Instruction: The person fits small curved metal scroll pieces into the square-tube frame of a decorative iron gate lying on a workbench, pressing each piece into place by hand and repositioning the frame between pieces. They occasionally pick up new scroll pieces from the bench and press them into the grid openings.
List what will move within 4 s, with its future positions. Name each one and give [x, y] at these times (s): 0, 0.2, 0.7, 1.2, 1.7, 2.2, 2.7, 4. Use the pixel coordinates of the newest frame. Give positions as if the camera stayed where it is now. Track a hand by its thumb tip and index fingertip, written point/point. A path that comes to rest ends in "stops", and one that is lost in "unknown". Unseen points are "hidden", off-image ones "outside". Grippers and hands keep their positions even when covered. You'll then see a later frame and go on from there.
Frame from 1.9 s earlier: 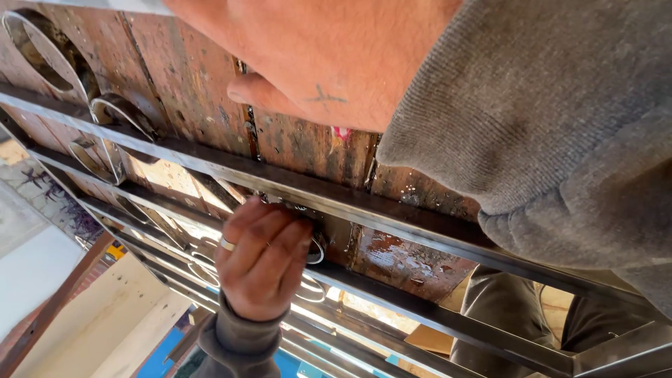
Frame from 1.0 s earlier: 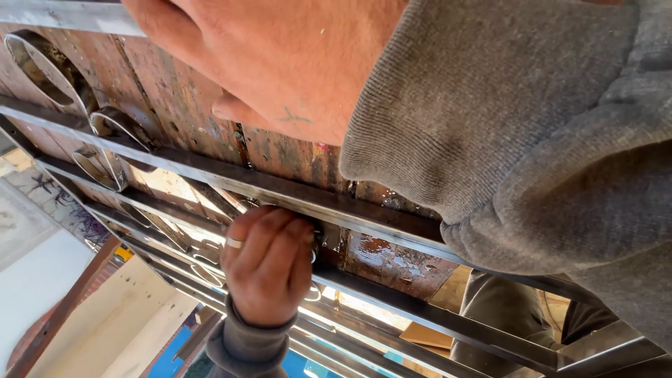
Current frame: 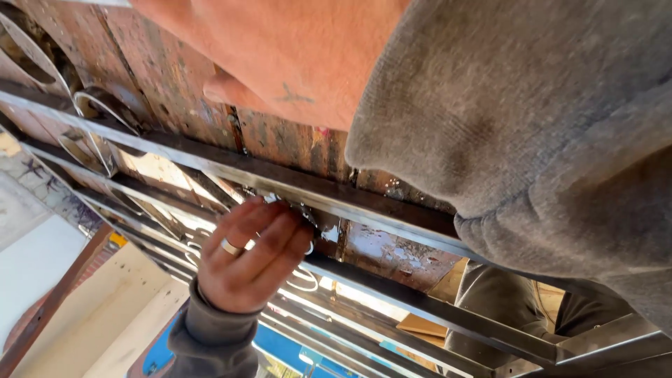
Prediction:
small dark piece of sandpaper: [301, 215] [296, 210] [289, 208] [292, 211] [291, 211] [289, 204] [289, 210] [310, 213]
left hand: [303, 248]/[307, 233] [307, 242]/[313, 233] [296, 230]/[298, 221] [293, 229]/[299, 219] [301, 238]/[306, 231] [294, 230]/[301, 220] [293, 226]/[296, 218] [296, 234]/[303, 222]
right hand: [205, 72]/outside [203, 71]/outside [216, 64]/outside [307, 73]/[289, 39] [316, 88]/[302, 57] [317, 94]/[304, 65] [318, 99]/[306, 71] [333, 93]/[327, 66]

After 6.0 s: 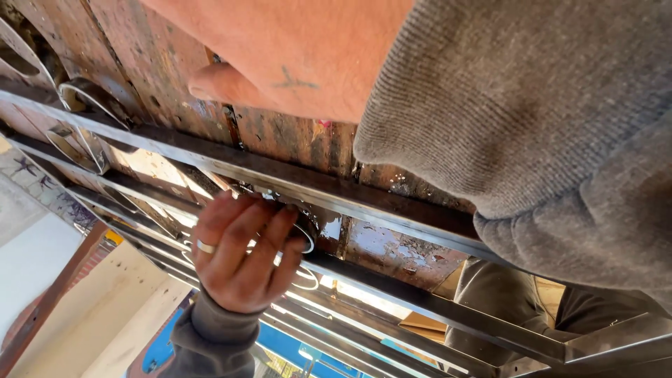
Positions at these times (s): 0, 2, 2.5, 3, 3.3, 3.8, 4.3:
small dark piece of sandpaper: [278, 206] [262, 229] [267, 345] [312, 311] [332, 295] [313, 275] [314, 270]
left hand: [310, 240]/[305, 222] [257, 242]/[255, 232] [277, 341]/[269, 331] outside outside outside outside
right hand: [196, 76]/[173, 10] [211, 103]/[204, 25] outside/[247, 358] [272, 307]/[259, 309] [324, 287]/[310, 296] [323, 272]/[309, 277] [325, 271]/[314, 269]

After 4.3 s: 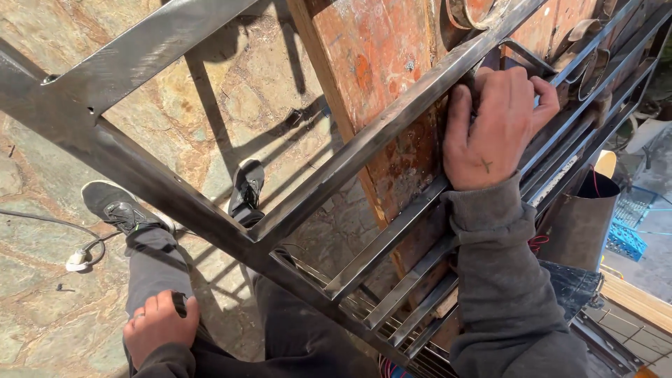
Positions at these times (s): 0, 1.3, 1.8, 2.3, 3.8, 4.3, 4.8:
small dark piece of sandpaper: [470, 86] [461, 81] [485, 69] [482, 72] [467, 92] [466, 86] [465, 86]
left hand: [191, 303]/[167, 302] [192, 298]/[174, 299] [186, 300]/[171, 300] [187, 297]/[171, 297] [209, 288]/[195, 290] stops
right hand: [462, 101]/[474, 101] [458, 83]/[474, 90] [468, 75]/[479, 84] [466, 87]/[484, 95] [462, 103]/[484, 102] stops

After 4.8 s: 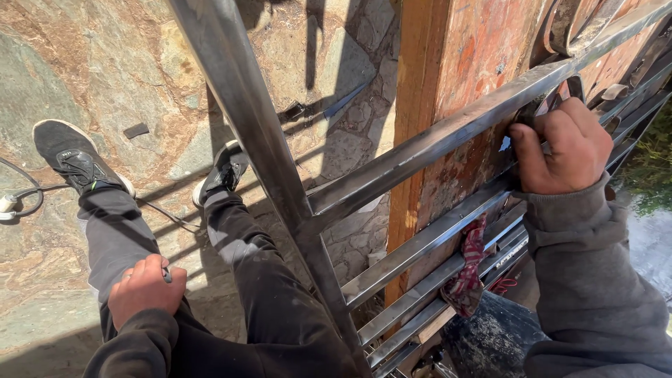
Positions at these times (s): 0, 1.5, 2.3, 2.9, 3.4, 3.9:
small dark piece of sandpaper: [526, 116] [528, 115] [541, 109] [656, 165] [592, 249] [616, 165]
left hand: [171, 270]/[160, 267] [172, 270]/[162, 269] [178, 271]/[165, 271] [96, 288]/[76, 277] [634, 270]/[642, 250] [614, 168]/[624, 160]
right hand: [517, 129]/[539, 138] [518, 132]/[542, 141] [530, 119]/[551, 131] [646, 179]/[623, 180] [561, 253]/[547, 239] [528, 254]/[533, 250]

